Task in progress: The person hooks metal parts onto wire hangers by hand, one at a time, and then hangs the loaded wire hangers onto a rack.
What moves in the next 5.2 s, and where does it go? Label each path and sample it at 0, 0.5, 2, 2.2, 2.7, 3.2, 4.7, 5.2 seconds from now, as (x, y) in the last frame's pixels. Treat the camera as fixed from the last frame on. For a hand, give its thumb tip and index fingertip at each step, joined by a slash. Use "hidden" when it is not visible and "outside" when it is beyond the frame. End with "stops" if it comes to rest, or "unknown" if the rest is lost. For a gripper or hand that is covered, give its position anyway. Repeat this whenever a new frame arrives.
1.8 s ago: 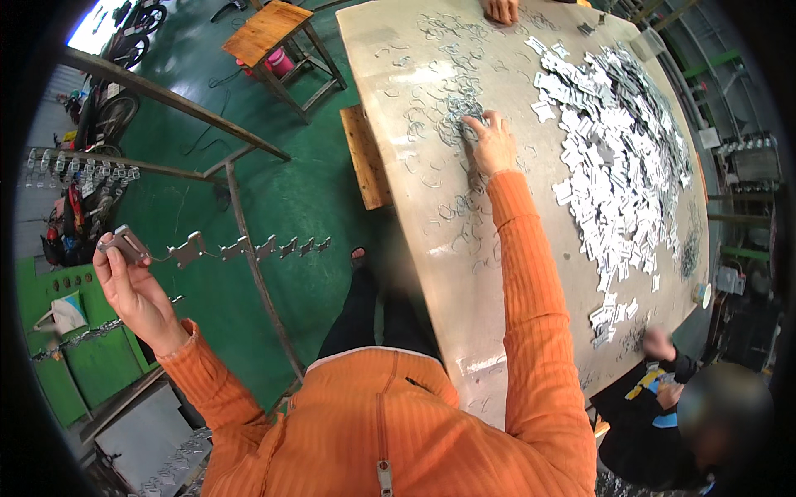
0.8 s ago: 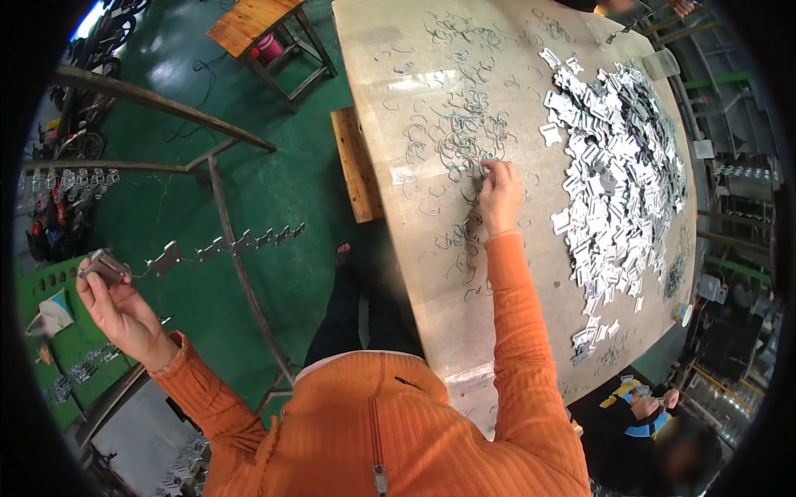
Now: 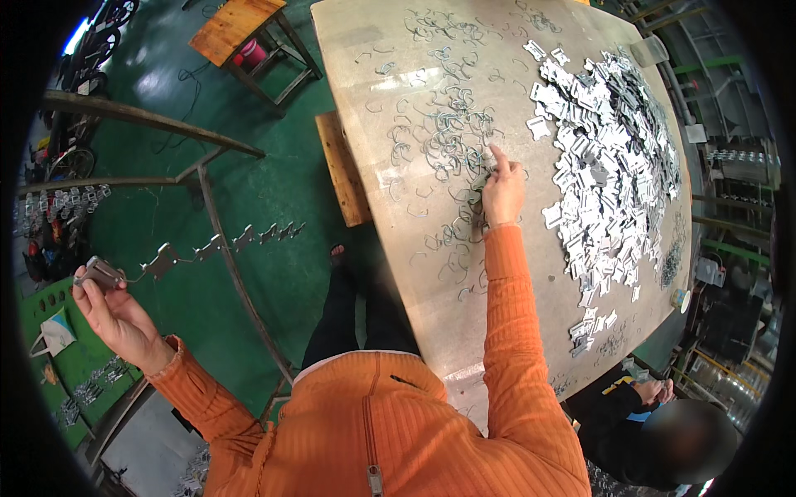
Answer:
long chain of hooked metal plates: (187, 256) (184, 259) (174, 312) (171, 346) (149, 445) outside outside hidden
curved wire hook: hidden (494, 120) (97, 345) (100, 375) (125, 469) hidden hidden hidden
left hand: (86, 289)/(82, 268) (86, 295)/(81, 274) (127, 338)/(121, 328) (131, 370)/(122, 364) (172, 482)/(161, 489) outside outside (241, 387)/(236, 371)
right hand: (495, 176)/(489, 156) (495, 143)/(491, 120) (102, 348)/(90, 329) (102, 379)/(93, 362) (122, 470)/(113, 464) unknown

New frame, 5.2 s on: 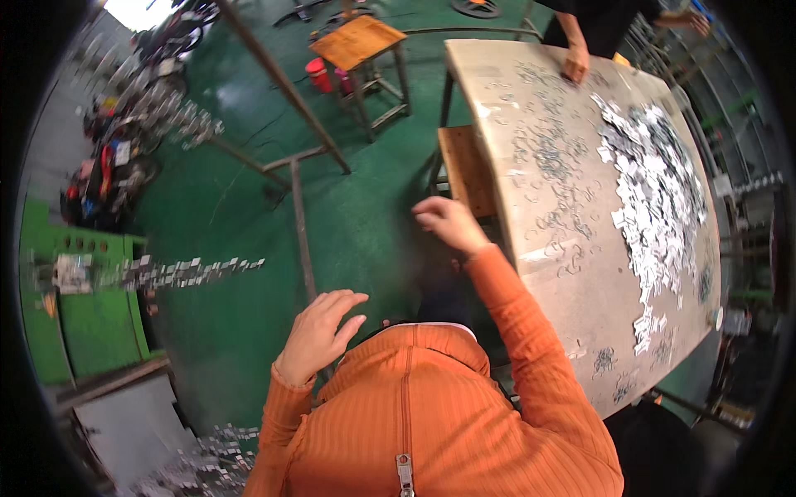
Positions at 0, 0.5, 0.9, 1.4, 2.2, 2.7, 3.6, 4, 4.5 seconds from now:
curved wire hook: hidden hidden (523, 141) (554, 223) (616, 181) (631, 231) (616, 199) (612, 179) (609, 134)
slotted metal plate: hidden (604, 152) (604, 152) (602, 154) (615, 165) (631, 218) (622, 189) (616, 170) (615, 129)
slotted metal plate: hidden hidden hidden hidden hidden hidden (615, 175) (616, 160) (609, 124)
left hand: (361, 319)/(361, 299) (471, 207)/(477, 189) (475, 154)/(481, 146) (593, 163)/(596, 155) (606, 173)/(605, 169) (613, 211)/(616, 205) (621, 178)/(620, 178) (618, 168)/(622, 166) (614, 131)/(613, 130)
right hand: (423, 217)/(418, 211) (529, 167)/(527, 165) (516, 147)/(522, 147) (553, 225)/(554, 225) (624, 189)/(618, 189) (631, 233)/(628, 233) (616, 204)/(617, 205) (610, 184)/(614, 187) (568, 207)/(570, 208)

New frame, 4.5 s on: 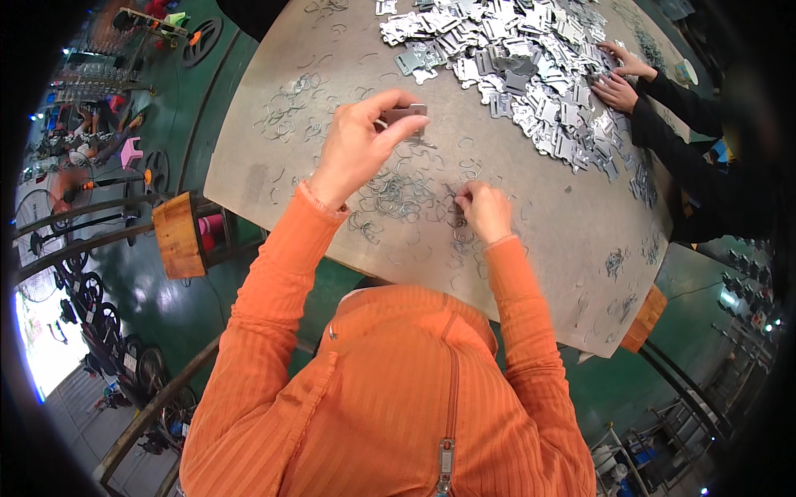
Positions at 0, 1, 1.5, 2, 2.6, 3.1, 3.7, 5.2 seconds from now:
slotted metal plate: (419, 142) (497, 170) (536, 186) (551, 174) (510, 196) (487, 204) (491, 188) (447, 148)
slotted metal plate: (405, 117) (464, 192) (541, 179) (546, 175) (513, 188) (494, 193) (499, 178) (454, 139)
curved wire hook: (455, 195) (477, 192) (558, 176) (556, 180) (524, 185) (511, 180) (515, 167) (462, 133)
slotted metal plate: hidden hidden hidden (486, 86) (520, 154) (507, 148) (514, 135) (458, 111)
left hand: (421, 122)/(417, 114) (461, 199)/(472, 182) (500, 159)/(503, 134) (489, 110)/(484, 92) (514, 145)/(505, 122) (501, 140)/(489, 115) (505, 129)/(491, 103) (448, 108)/(443, 90)
right hand: (462, 197)/(465, 194) (494, 192)/(498, 182) (556, 191)/(566, 183) (554, 192)/(564, 186) (523, 200)/(532, 196) (509, 196)/(519, 192) (512, 183)/(522, 178) (468, 194)/(473, 191)

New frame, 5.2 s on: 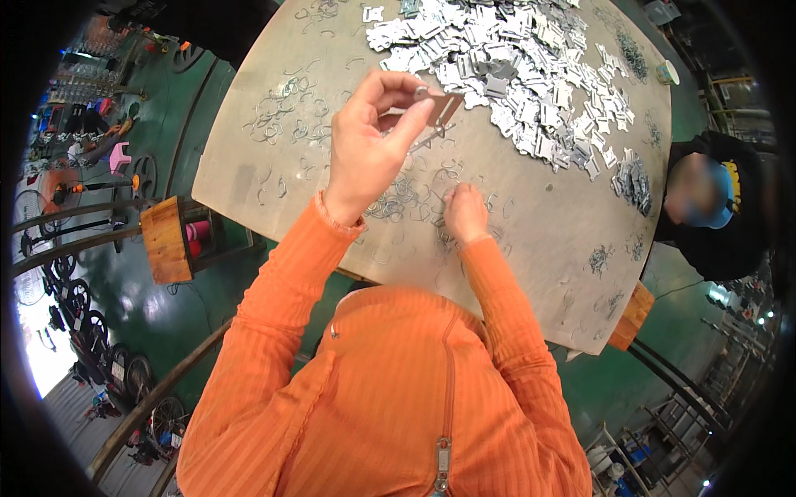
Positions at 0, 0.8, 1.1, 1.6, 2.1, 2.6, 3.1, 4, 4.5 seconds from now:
slotted metal plate: (427, 142) (467, 147) (483, 150) (477, 165) (471, 181) (464, 199) (408, 162) (377, 164) hidden
slotted metal plate: (434, 134) (480, 146) (498, 152) (487, 154) (478, 188) (471, 190) (412, 148) (384, 149) hidden
slotted metal plate: (438, 108) (497, 159) (521, 153) (498, 149) (495, 177) (489, 168) (416, 121) (392, 129) hidden
curved wire hook: (449, 189) (519, 149) (550, 151) (518, 144) (516, 167) (501, 153) (419, 96) (397, 110) hidden
slotted metal plate: hidden hidden (402, 76) (453, 77) (521, 118) (513, 111) (410, 55) (398, 75) (494, 117)
curved wire hook: hidden hidden hidden hidden hidden hidden (434, 187) (445, 145) (534, 94)
left hand: (429, 105)/(424, 89) (481, 155)/(486, 142) (401, 78)/(391, 62) (452, 70)/(444, 63) (517, 123)/(500, 103) (503, 127)/(487, 98) (400, 66)/(379, 48) (390, 84)/(372, 70) (491, 127)/(484, 114)
right hand: (451, 195)/(455, 192) (536, 153)/(553, 154) (550, 168)/(575, 176) (522, 159)/(545, 159) (522, 175)/(539, 182) (537, 177)/(538, 171) (441, 195)/(439, 190) (450, 156)/(447, 147) (534, 114)/(530, 111)

